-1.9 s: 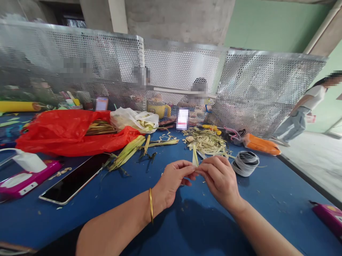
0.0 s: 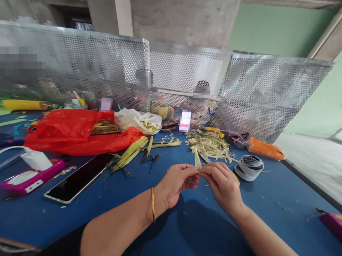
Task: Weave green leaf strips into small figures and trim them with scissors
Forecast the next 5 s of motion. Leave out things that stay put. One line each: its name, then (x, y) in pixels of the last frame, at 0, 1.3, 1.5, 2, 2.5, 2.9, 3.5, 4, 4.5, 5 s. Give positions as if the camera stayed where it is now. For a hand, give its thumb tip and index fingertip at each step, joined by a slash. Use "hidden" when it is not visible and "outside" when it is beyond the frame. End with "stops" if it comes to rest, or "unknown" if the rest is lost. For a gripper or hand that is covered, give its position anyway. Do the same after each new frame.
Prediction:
right hand: (203, 172)/(198, 173) (204, 170)/(200, 174) (203, 170)/(202, 174) (204, 170)/(206, 173) (204, 170)/(202, 174) (203, 170)/(203, 173) (203, 169)/(202, 171) (203, 169)/(202, 172) (203, 169)/(203, 174) (202, 170)/(202, 171)

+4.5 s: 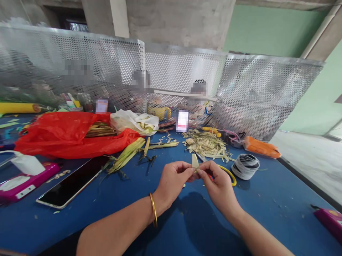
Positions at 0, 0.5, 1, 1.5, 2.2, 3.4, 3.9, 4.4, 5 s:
right hand: (199, 169)/(199, 174) (199, 170)/(198, 172) (199, 171)/(199, 174) (200, 170)/(202, 172) (200, 170)/(201, 174) (199, 170)/(199, 173) (199, 169)/(199, 169) stops

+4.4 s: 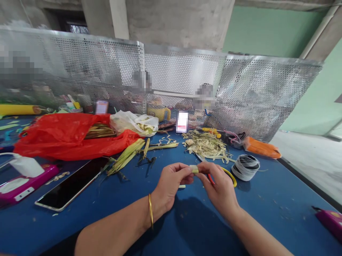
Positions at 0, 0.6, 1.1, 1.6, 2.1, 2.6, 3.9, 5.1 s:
pale green leaf strip: (194, 169) (194, 171) (195, 172) (196, 173) (194, 174) (197, 171) (180, 154) (179, 151)
red and yellow scissors: (216, 171) (216, 171) (216, 171) (216, 171) (216, 171) (216, 171) (211, 170) (203, 171)
left hand: (196, 169)/(193, 172) (196, 169)/(195, 171) (196, 171)/(197, 175) (194, 169)/(196, 176) (194, 171)/(193, 177) (197, 171)/(194, 175) (184, 155)/(182, 158) (183, 155)/(182, 155)
right hand: (199, 172)/(197, 169) (199, 170)/(198, 170) (198, 170)/(196, 172) (197, 171)/(199, 176) (194, 174)/(195, 176) (195, 173)/(198, 178) (223, 178)/(213, 166) (199, 180)/(197, 164)

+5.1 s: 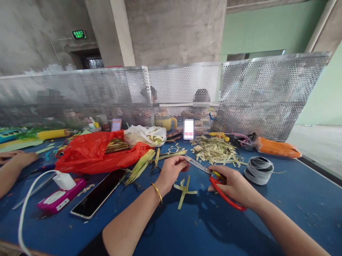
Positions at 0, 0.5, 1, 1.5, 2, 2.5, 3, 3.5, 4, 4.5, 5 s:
pale green leaf strip: (186, 159) (187, 159) (186, 159) (186, 159) (185, 159) (191, 162) (206, 177) (206, 182) (207, 179) (210, 177) (207, 180)
cross-shaped woven leaf figure: (185, 191) (185, 191) (185, 191) (185, 191) (185, 191) (185, 191) (184, 191) (184, 192) (184, 192) (201, 182) (204, 184)
red and yellow scissors: (213, 176) (213, 178) (212, 179) (212, 179) (212, 179) (221, 178) (222, 185) stops
left hand: (190, 162)/(190, 162) (190, 162)/(190, 164) (189, 162)/(190, 163) (190, 162)/(189, 164) (189, 162)/(189, 163) (194, 162)/(194, 164) (205, 177)/(204, 165) (207, 182)/(206, 169) (191, 194)/(183, 191) (205, 182)/(206, 180) (207, 179)/(210, 182)
right hand: (209, 185)/(206, 170) (208, 187)/(204, 171) (207, 187)/(203, 175) (207, 187)/(204, 170) (206, 186)/(203, 174) (221, 180)/(221, 172) (209, 175)/(206, 171) (206, 178)/(207, 183) (209, 175)/(210, 181) (210, 173)/(212, 181) (207, 175)/(207, 180)

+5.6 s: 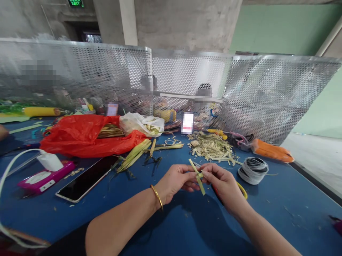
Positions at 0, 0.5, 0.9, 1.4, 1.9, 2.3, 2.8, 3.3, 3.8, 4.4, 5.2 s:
pale green leaf strip: (200, 175) (200, 174) (200, 175) (198, 173) (199, 180) (201, 184) (202, 176) (202, 175) (201, 178) (200, 181) (197, 178)
cross-shaped woven leaf figure: (197, 177) (200, 176) (200, 177) (197, 174) (198, 179) (201, 184) (202, 176) (202, 176) (200, 180) (199, 182) (196, 179)
left hand: (203, 174)/(204, 172) (204, 174)/(206, 171) (205, 178)/(208, 173) (200, 174)/(201, 171) (201, 183)/(204, 185) (201, 190)/(202, 196) (206, 178)/(206, 177) (207, 177)/(202, 175) (206, 177)/(202, 177) (204, 177)/(204, 183) (205, 177)/(200, 185)
right hand: (202, 171)/(204, 178) (202, 171)/(203, 176) (202, 171)/(205, 176) (209, 172)/(203, 167) (203, 177)/(202, 183) (202, 182)/(202, 179) (205, 171)/(204, 173) (204, 171)/(204, 173) (202, 175)/(202, 176) (208, 178)/(203, 183) (206, 177)/(202, 182)

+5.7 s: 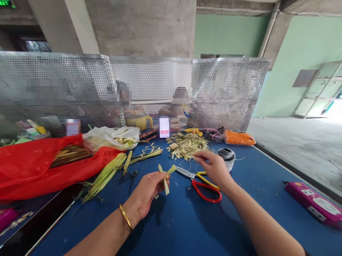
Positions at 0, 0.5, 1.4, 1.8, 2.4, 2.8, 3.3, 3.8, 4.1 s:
pale green leaf strip: (166, 175) (166, 176) (170, 185) (171, 183) (164, 176) (162, 174) stops
cross-shaped woven leaf figure: (165, 178) (165, 178) (169, 187) (168, 186) (162, 180) (160, 177) stops
red and yellow scissors: (198, 181) (198, 181) (198, 181) (198, 181) (198, 181) (198, 181) (201, 185) (218, 203) (204, 194)
spool of grey string: (227, 159) (227, 159) (215, 160) (214, 160) (220, 159) (225, 160) stops
left hand: (171, 174)/(171, 181) (169, 174)/(169, 179) (173, 182)/(173, 186) (172, 182)/(173, 185) (166, 175)/(166, 177) (163, 173)/(164, 175) (163, 171)/(162, 173) (162, 171)/(162, 173) (164, 172)/(163, 175)
right hand: (195, 160)/(192, 160) (197, 167)/(195, 166) (170, 201)/(172, 206) (177, 210)/(179, 214) (221, 157)/(220, 150) (221, 155)/(223, 148) (217, 195)/(203, 176) (222, 199)/(215, 200) (201, 183)/(201, 192)

